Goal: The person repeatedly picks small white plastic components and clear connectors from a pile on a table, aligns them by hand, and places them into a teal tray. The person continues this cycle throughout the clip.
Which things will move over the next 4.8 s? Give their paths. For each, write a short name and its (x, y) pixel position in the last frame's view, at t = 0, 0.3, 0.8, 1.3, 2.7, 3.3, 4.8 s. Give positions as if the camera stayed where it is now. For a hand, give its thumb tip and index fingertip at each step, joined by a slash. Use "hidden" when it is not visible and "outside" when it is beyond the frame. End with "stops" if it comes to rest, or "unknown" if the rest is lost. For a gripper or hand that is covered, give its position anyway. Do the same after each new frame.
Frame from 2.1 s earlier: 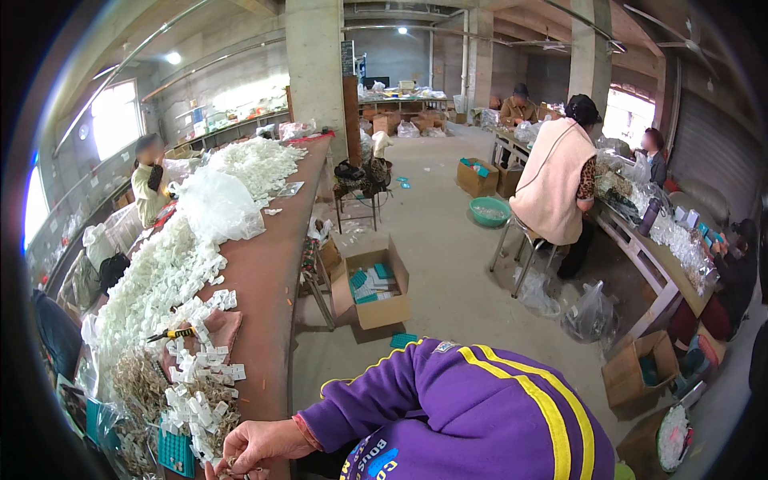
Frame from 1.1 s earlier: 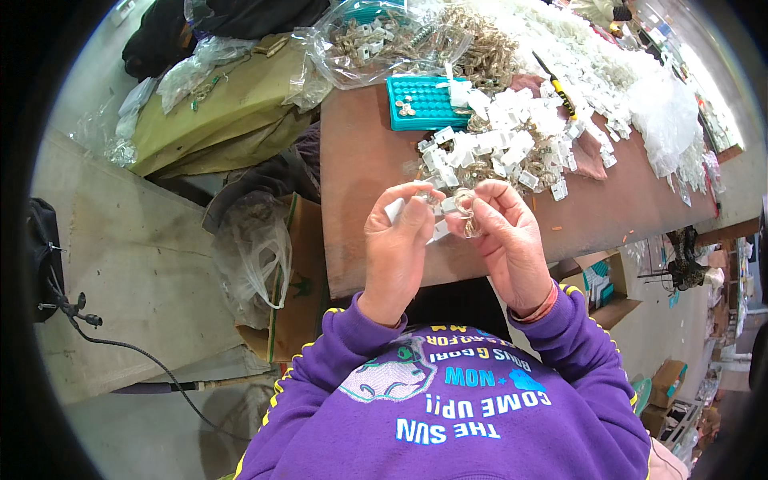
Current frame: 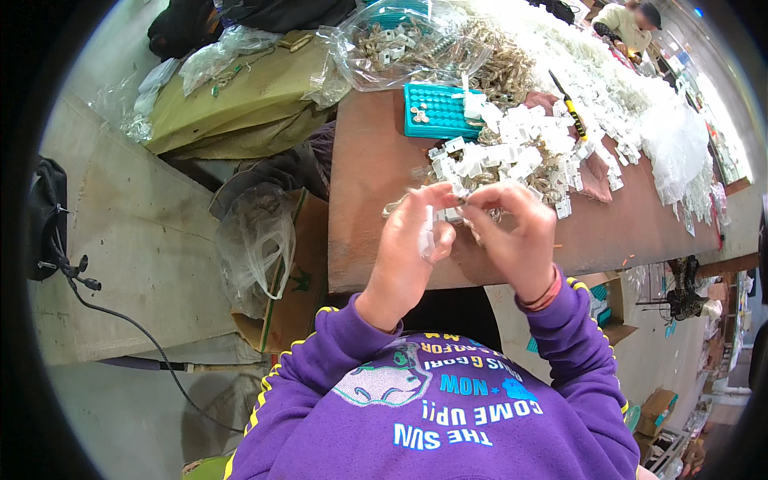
white hinged plastic battery case: (427, 234) (433, 240) (427, 200) (437, 196) (434, 199) (425, 181) (399, 145)
coiled LED wire with small circuit board: (462, 217) (458, 255) (472, 226) (467, 244) (450, 249) (434, 243) (403, 196)
left hand: (408, 191)/(446, 192) (394, 182)/(437, 193) (412, 198)/(411, 193) (435, 211)/(426, 196) (432, 210)/(420, 201) (407, 189)/(416, 187) (389, 153)/(394, 148)
right hand: (469, 211)/(474, 199) (461, 228)/(453, 221) (469, 184)/(460, 182) (454, 209)/(445, 210) (448, 228)/(447, 228) (429, 221)/(430, 216) (428, 98)/(426, 97)

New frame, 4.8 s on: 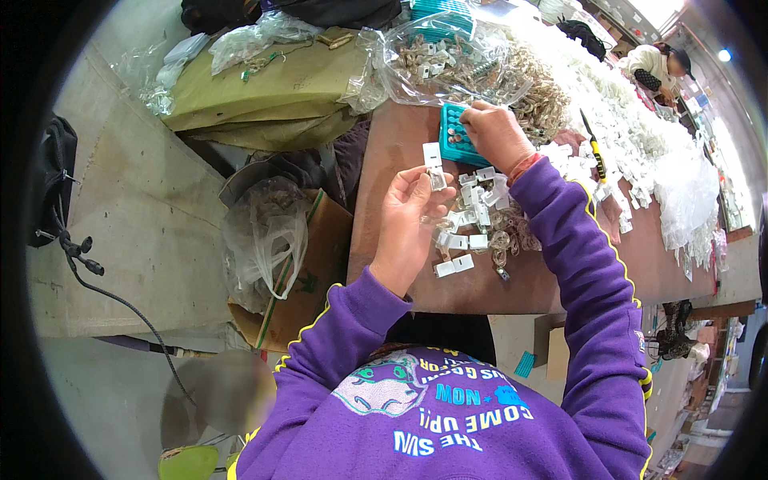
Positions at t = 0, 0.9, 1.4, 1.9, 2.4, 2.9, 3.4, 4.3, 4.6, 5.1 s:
white hinged plastic battery case: (434, 167) (456, 177) (462, 180) (459, 187) (436, 170) (434, 169) (451, 182) (439, 170) (457, 176) (455, 201)
coiled LED wire with small circuit board: (432, 218) (444, 226) (446, 229) (442, 234) (433, 219) (430, 219) (437, 230) (432, 224) (442, 230) (453, 241)
silver button cell battery: (462, 125) (451, 182) (457, 186) (456, 186) (435, 177) (434, 176) hidden hidden hidden hidden
silver button cell battery: hidden hidden hidden hidden (461, 124) (452, 129) (446, 181) (437, 179) (454, 187) hidden
left hand: (424, 174)/(429, 169) (443, 182)/(446, 179) (450, 187)/(452, 183) (444, 183)/(449, 182) (423, 174)/(430, 172) (421, 174)/(427, 170) (436, 181)/(441, 178) (429, 180)/(434, 176) (438, 182)/(447, 175) (443, 193)/(467, 188)
right hand: (465, 122)/(463, 120) (467, 183)/(464, 177) (471, 191)/(469, 188) (467, 188)/(464, 177) (465, 125)/(461, 116) (458, 137)/(457, 132) (457, 183)/(460, 178) (455, 189)/(453, 179) (470, 171)/(466, 152) (462, 225)/(458, 191)

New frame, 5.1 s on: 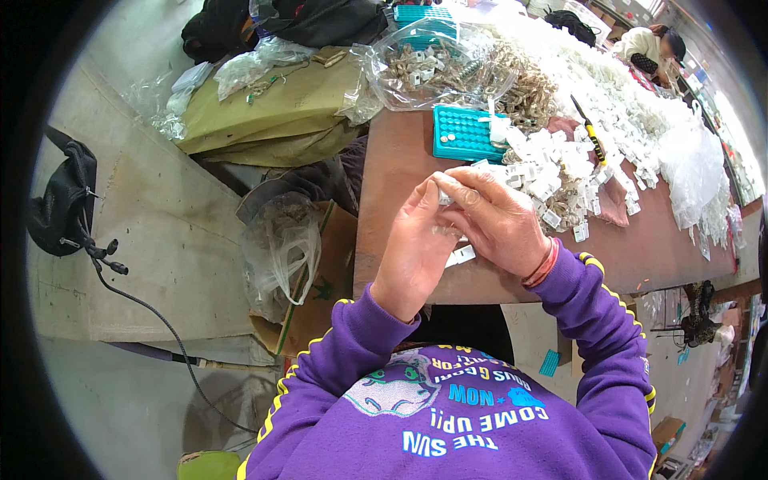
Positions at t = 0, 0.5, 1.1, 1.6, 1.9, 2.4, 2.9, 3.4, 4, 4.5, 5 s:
white hinged plastic battery case: (444, 192) (446, 196) (410, 188) (413, 191) (423, 191) (444, 200) (445, 203) (447, 206) (440, 207) hidden hidden
coiled LED wire with small circuit board: (446, 229) (447, 225) (424, 219) (417, 214) (423, 218) (439, 227) (441, 230) (443, 230) (442, 231) (436, 222) hidden
left hand: (432, 185)/(455, 179) (427, 190)/(441, 182) (396, 187)/(401, 178) (401, 191)/(406, 180) (406, 191)/(413, 182) (423, 195)/(436, 185) (429, 198)/(441, 189) (433, 200)/(443, 193) (424, 202)/(438, 193) (467, 252)/(478, 246) (491, 114)/(465, 109)
right hand: (454, 214)/(445, 181) (458, 206)/(455, 168) (451, 193)/(451, 191) (450, 185)/(450, 183) (452, 174)/(448, 170) (457, 186)/(457, 186) (461, 197)/(461, 191) (463, 201)/(463, 195) (456, 206)/(456, 199) (508, 198)/(506, 184) (550, 193)/(551, 185)

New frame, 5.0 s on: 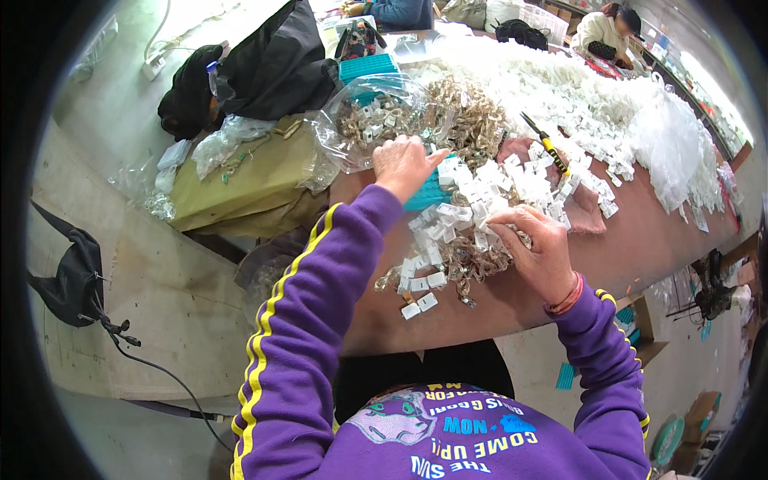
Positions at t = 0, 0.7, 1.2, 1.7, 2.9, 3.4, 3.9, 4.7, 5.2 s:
white hinged plastic battery case: hidden (435, 162) (449, 161) (450, 171) (445, 162) (440, 167) (438, 157) (442, 168) (393, 171)
white hinged plastic battery case: hidden (450, 172) (464, 168) (464, 175) (458, 172) (456, 170) (458, 171) (451, 154) (446, 171)
left hand: (441, 156)/(417, 156) (433, 145)/(428, 146) (450, 143)/(443, 147) (451, 165)/(448, 162) (433, 158)/(434, 156) (439, 168)/(434, 155) (435, 162)/(428, 149) (432, 166)/(440, 163) (382, 175)/(389, 166)
right hand: (497, 228)/(495, 221) (469, 195)/(463, 193) (473, 171)/(469, 156) (469, 175)/(465, 169) (472, 173)/(460, 159) (466, 174)/(462, 163) (473, 168)/(472, 161) (467, 158)/(467, 150) (459, 169)/(458, 166)

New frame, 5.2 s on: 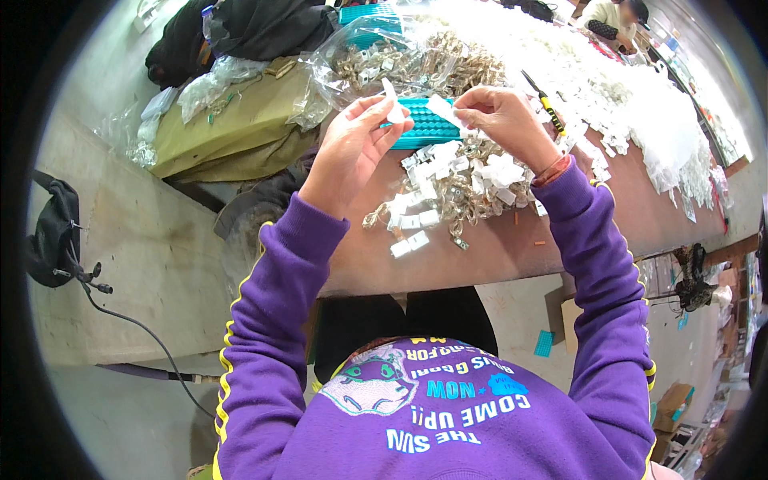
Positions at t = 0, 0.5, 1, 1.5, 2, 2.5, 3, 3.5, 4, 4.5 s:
white hinged plastic battery case: (392, 102) (344, 169) (321, 229) (318, 231) (361, 236) (352, 240) (357, 229) (375, 232) (383, 238) (388, 217)
coiled LED wire with small circuit board: (374, 217) (374, 217) (374, 217) (381, 218) (404, 191) (425, 223) (440, 238) (424, 267) (439, 237) (434, 259)
left hand: (381, 104)/(388, 98) (334, 175)/(337, 168) (327, 220)/(327, 209) (338, 219)/(334, 218) (398, 230)/(376, 197) (385, 225)/(385, 212) (388, 215)/(392, 203) (411, 228)/(421, 218) (412, 226)/(415, 215) (397, 231)/(402, 212)
right hand: (459, 109)/(458, 107) (450, 126)/(453, 116) (383, 206)/(370, 196) (392, 211)/(373, 202) (416, 190)/(409, 160) (436, 222)/(430, 213) (431, 243)/(433, 234) (433, 241)/(440, 229) (432, 231)/(434, 223) (424, 225)/(412, 227)

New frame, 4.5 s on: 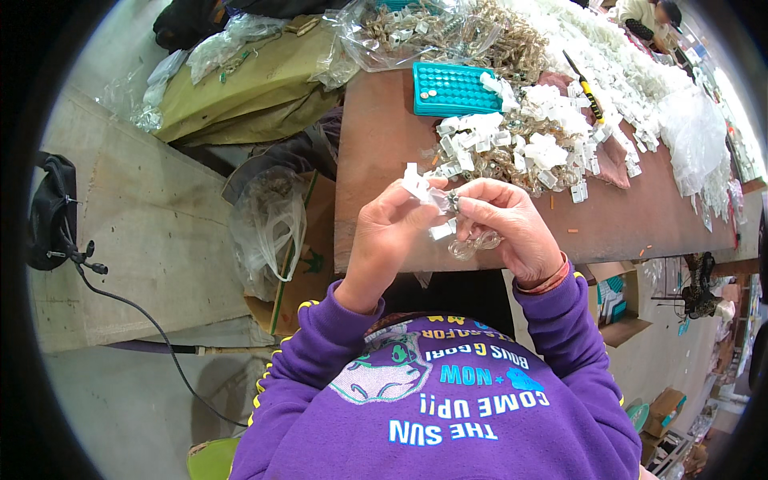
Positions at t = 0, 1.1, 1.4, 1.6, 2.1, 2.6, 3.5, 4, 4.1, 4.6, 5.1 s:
white hinged plastic battery case: (424, 190) (427, 176) (424, 177) (418, 173) (383, 98) (398, 96) (419, 95) (426, 104) (423, 105) (401, 104) (398, 107)
coiled LED wire with small circuit board: (475, 241) (471, 224) (481, 216) (456, 235) (408, 132) (415, 142) (423, 147) (423, 150) (422, 150) (414, 142) (409, 145)
teal plastic battery tray: (456, 89) (456, 89) (456, 89) (456, 89) (456, 89) (456, 89) (456, 89) (456, 89) (456, 89) (448, 89) (536, 56)
silver button cell battery: (432, 92) (432, 92) (432, 92) (432, 92) (432, 92) (434, 88) (420, 101) (422, 102) (421, 108) hidden hidden
silver button cell battery: (425, 95) (425, 95) (425, 95) (425, 95) (425, 95) (425, 95) (426, 104) (426, 110) (424, 113) hidden hidden
left hand: (434, 206)/(440, 185) (432, 195)/(418, 185) (429, 196)/(414, 189) (424, 190)/(409, 183) (376, 102)/(381, 102) (388, 101)/(393, 101) (412, 105)/(415, 101) (413, 104)/(417, 104) (407, 105)/(412, 104) (389, 106)/(393, 105) (387, 111)/(390, 109)
right hand: (466, 202)/(452, 203) (455, 207)/(458, 203) (451, 207)/(453, 202) (444, 212)/(442, 207) (449, 84)/(446, 72) (433, 89)/(432, 83) (433, 104)/(436, 103) (434, 98)/(428, 93) (433, 109)/(424, 98) (463, 111)/(468, 101) (541, 56)/(545, 59)

